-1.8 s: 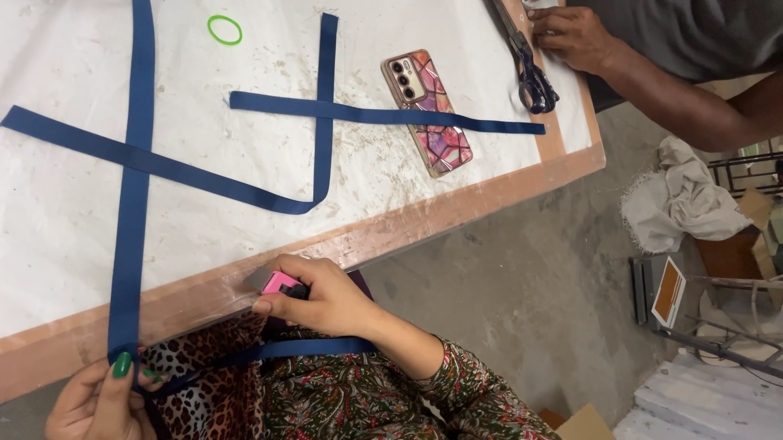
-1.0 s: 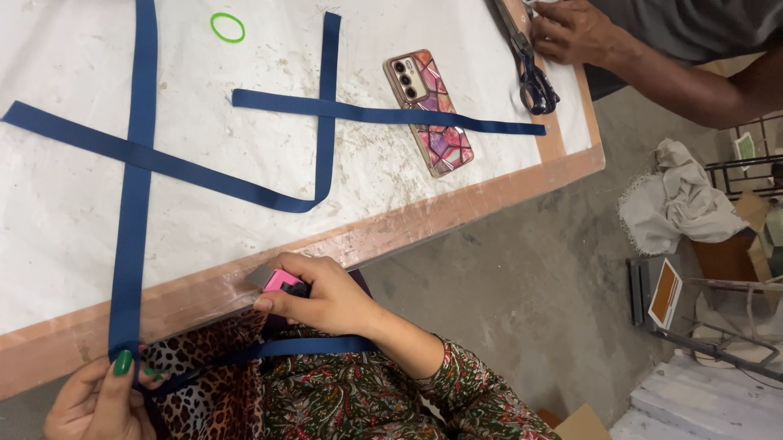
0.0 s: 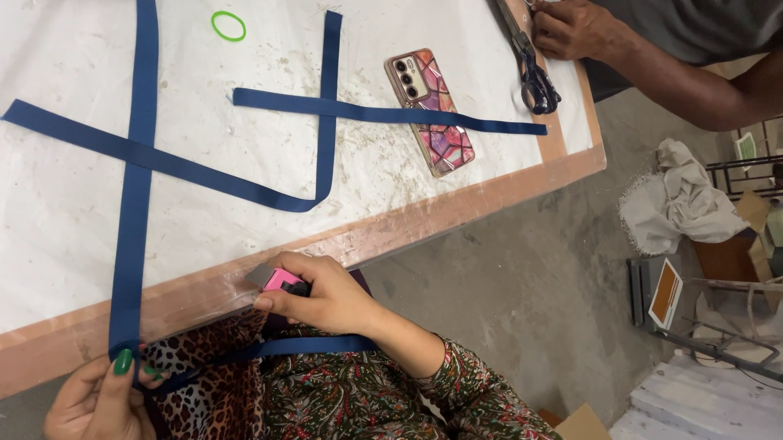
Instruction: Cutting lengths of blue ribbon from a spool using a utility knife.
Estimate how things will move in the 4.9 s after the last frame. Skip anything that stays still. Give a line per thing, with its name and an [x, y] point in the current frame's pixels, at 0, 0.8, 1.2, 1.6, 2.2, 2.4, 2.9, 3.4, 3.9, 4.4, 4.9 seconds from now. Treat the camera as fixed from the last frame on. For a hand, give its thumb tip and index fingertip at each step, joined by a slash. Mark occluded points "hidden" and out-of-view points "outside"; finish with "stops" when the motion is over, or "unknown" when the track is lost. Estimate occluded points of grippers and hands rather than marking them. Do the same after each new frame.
pink utility knife: [281, 281] [284, 281] [285, 280] [283, 280] [285, 280] [285, 280] [297, 327] [267, 346] [267, 344] stops
long blue ribbon: [128, 260] [129, 259] [129, 259] [128, 260] [131, 261] [131, 262] [142, 254] [178, 249] [187, 255] [192, 260] [200, 252]
left hand: [125, 359]/[132, 358] [124, 361]/[130, 361] [125, 361]/[131, 361] [125, 361]/[130, 359] [128, 361]/[134, 360] [128, 360]/[133, 358] [145, 351]/[153, 344] [184, 339]/[195, 331] [190, 346]/[204, 340] [191, 352]/[202, 343] [193, 356]/[201, 345]
right hand: [262, 305]/[268, 298] [263, 304]/[272, 298] [262, 304]/[271, 297] [262, 303]/[273, 298] [262, 305]/[271, 297] [262, 303]/[263, 289] [279, 292]/[261, 300] [233, 321]/[231, 327] [226, 300]/[225, 327] [224, 308]/[245, 339] [217, 309]/[249, 345]

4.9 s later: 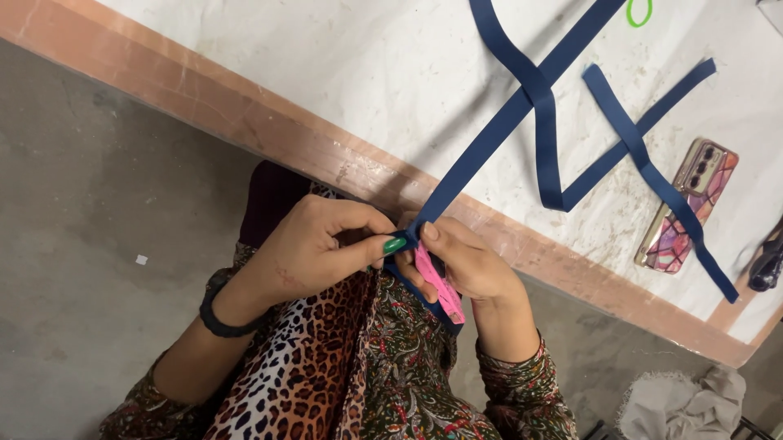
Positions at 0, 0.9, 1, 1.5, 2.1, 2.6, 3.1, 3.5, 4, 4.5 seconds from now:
pink utility knife: [437, 281] [430, 277] [430, 268] [437, 256] [436, 250] [441, 248] [449, 247] [443, 258] [448, 263] [450, 274]
long blue ribbon: [462, 171] [425, 152] [425, 151] [427, 148] [427, 146] [426, 141] stops
left hand: [387, 246]/[396, 242] [357, 213]/[367, 210] [358, 213]/[368, 210] [358, 214]/[367, 207] [358, 212]/[366, 210] [351, 211]/[362, 203] stops
right hand: [429, 226]/[409, 267] [432, 262]/[414, 217] [435, 252]/[418, 213] [444, 247]/[435, 202] [449, 236]/[420, 220] [461, 246]/[431, 224] [467, 256]/[445, 213] [456, 263]/[438, 231] [456, 265]/[438, 240] [473, 272]/[439, 267]

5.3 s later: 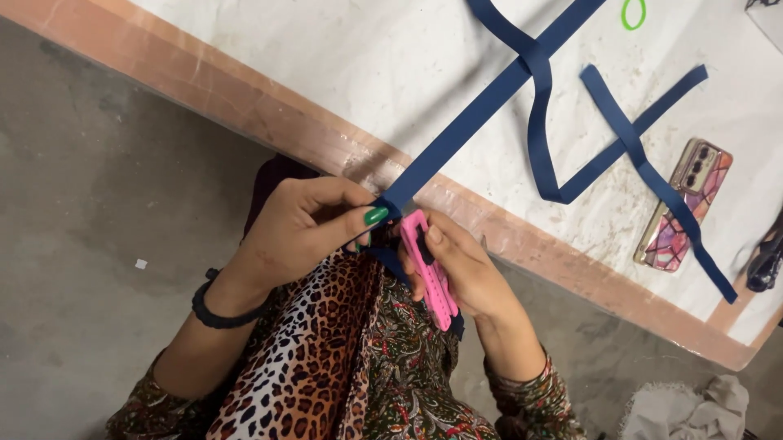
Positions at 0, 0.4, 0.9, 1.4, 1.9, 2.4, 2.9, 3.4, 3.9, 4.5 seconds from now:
pink utility knife: [426, 266] [423, 260] [429, 263] [433, 267] [434, 266] [446, 269] [466, 275] [490, 268] [461, 263] [461, 265]
long blue ribbon: [445, 147] [446, 150] [452, 158] [454, 159] [457, 160] [469, 165] [489, 166] [482, 154] [473, 146] [471, 146]
left hand: [370, 217]/[382, 214] [373, 220]/[382, 220] [374, 227]/[384, 225] [379, 232]/[387, 227] [383, 233]/[391, 228] [402, 230]/[410, 170] [426, 234]/[454, 222] [473, 220]/[478, 210] [449, 204]/[449, 197] [443, 207]/[442, 200]
right hand: [432, 230]/[403, 232] [420, 224]/[389, 235] [423, 217]/[404, 250] [418, 217]/[415, 259] [419, 218]/[419, 264] [432, 222]/[407, 254] [459, 235]/[449, 273] [499, 229]/[469, 266] [424, 284]/[453, 265] [428, 290]/[453, 267]

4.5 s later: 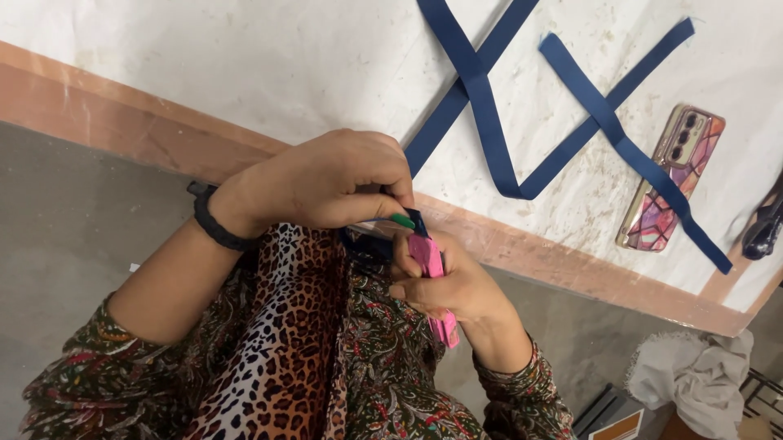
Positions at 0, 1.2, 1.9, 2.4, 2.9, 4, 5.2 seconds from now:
pink utility knife: [432, 269] [435, 276] [464, 299] [439, 278] [435, 271] [426, 286] [408, 273]
long blue ribbon: [426, 142] [426, 142] [421, 141] [427, 136] [429, 132] [421, 162] [404, 197]
left hand: [399, 216]/[397, 208] [399, 215]/[398, 209] [397, 211]/[396, 205] [403, 210]/[405, 198] [402, 208]/[407, 199] [380, 243]/[390, 227] [343, 268]/[348, 250]
right hand: [398, 298]/[422, 273] [400, 302]/[427, 281] [428, 327]/[458, 306] [406, 306]/[434, 286] [406, 307]/[431, 281] [398, 313]/[422, 295] [377, 296]/[372, 269]

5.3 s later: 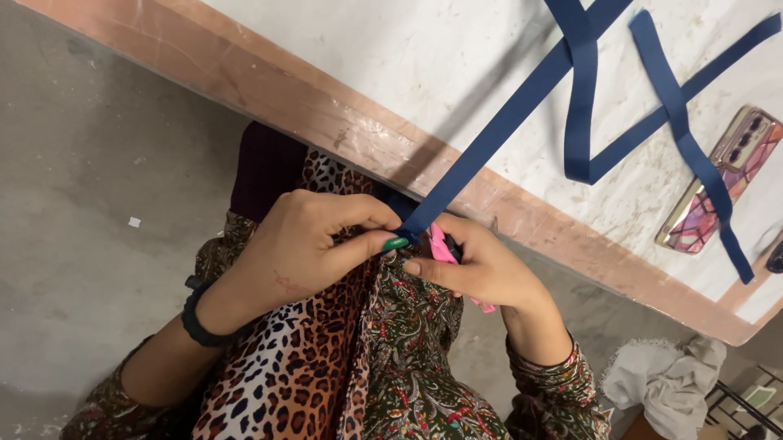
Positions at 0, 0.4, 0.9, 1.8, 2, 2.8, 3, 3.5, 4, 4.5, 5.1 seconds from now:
pink utility knife: [443, 251] [446, 253] [449, 256] [458, 268] [457, 264] [450, 255] [448, 250] [448, 247] [450, 248] [453, 251] [442, 252]
long blue ribbon: [464, 169] [473, 171] [479, 171] [492, 165] [480, 159] [471, 149] [471, 150] [473, 151] [472, 149] [467, 151] [467, 145]
left hand: [390, 238]/[395, 219] [392, 245]/[398, 226] [394, 243]/[407, 200] [422, 237]/[451, 213] [418, 220]/[431, 213] [419, 202]/[424, 199] [419, 203]/[422, 200] [414, 211]/[425, 205] [407, 215]/[423, 207] [408, 208]/[419, 203] [404, 202]/[412, 200]
right hand: [410, 271]/[403, 241] [412, 275]/[400, 249] [417, 279]/[401, 250] [426, 292]/[450, 279] [424, 286]/[451, 274] [427, 273]/[429, 261] [425, 269]/[424, 255] [424, 268]/[423, 253] [421, 275]/[448, 261] [419, 275]/[444, 263] [426, 268]/[427, 255]

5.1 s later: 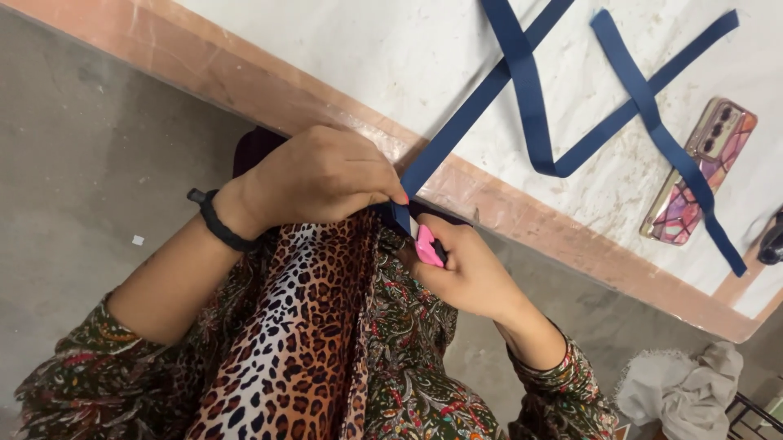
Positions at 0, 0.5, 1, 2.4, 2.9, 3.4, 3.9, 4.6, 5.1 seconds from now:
pink utility knife: [428, 247] [427, 249] [457, 278] [403, 238] [399, 238] [394, 242] [389, 241] [386, 247] [385, 248]
long blue ribbon: [444, 142] [450, 143] [443, 132] [408, 161] [403, 160] [411, 168] [415, 170] [411, 177] [409, 178]
left hand: [389, 197]/[396, 194] [392, 202]/[398, 201] [391, 192]/[400, 196] [346, 222]/[354, 212] [350, 224]/[356, 223] [359, 237]/[366, 240] [360, 238]/[368, 241] [355, 248]/[364, 252] [355, 250]/[365, 253]
right hand: [413, 263]/[414, 251] [414, 269]/[420, 260] [433, 300]/[447, 296] [391, 240]/[407, 222] [384, 241]/[402, 223] [377, 242]/[396, 225] [377, 240]/[385, 222] [370, 249]/[381, 233] [368, 250]/[379, 235]

